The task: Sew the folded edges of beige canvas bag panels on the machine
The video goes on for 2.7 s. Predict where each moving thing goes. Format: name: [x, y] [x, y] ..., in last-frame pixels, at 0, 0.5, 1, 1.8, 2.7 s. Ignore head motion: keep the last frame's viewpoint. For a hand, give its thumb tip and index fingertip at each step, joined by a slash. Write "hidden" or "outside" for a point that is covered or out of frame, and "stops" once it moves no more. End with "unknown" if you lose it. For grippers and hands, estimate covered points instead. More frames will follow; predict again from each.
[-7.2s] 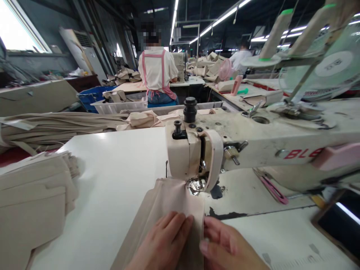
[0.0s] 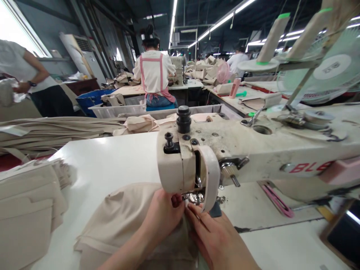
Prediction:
beige canvas bag panel: [132, 225] [133, 221] [134, 210] [134, 208] [132, 197]
left hand: [180, 202]/[181, 209] [180, 198]/[180, 206] [175, 192]/[176, 193] [187, 218]/[191, 223] [180, 208]/[186, 216]
right hand: [200, 226]/[184, 209] [196, 223]/[186, 215] [197, 223]/[184, 211] [203, 235]/[185, 224] [205, 234]/[186, 212]

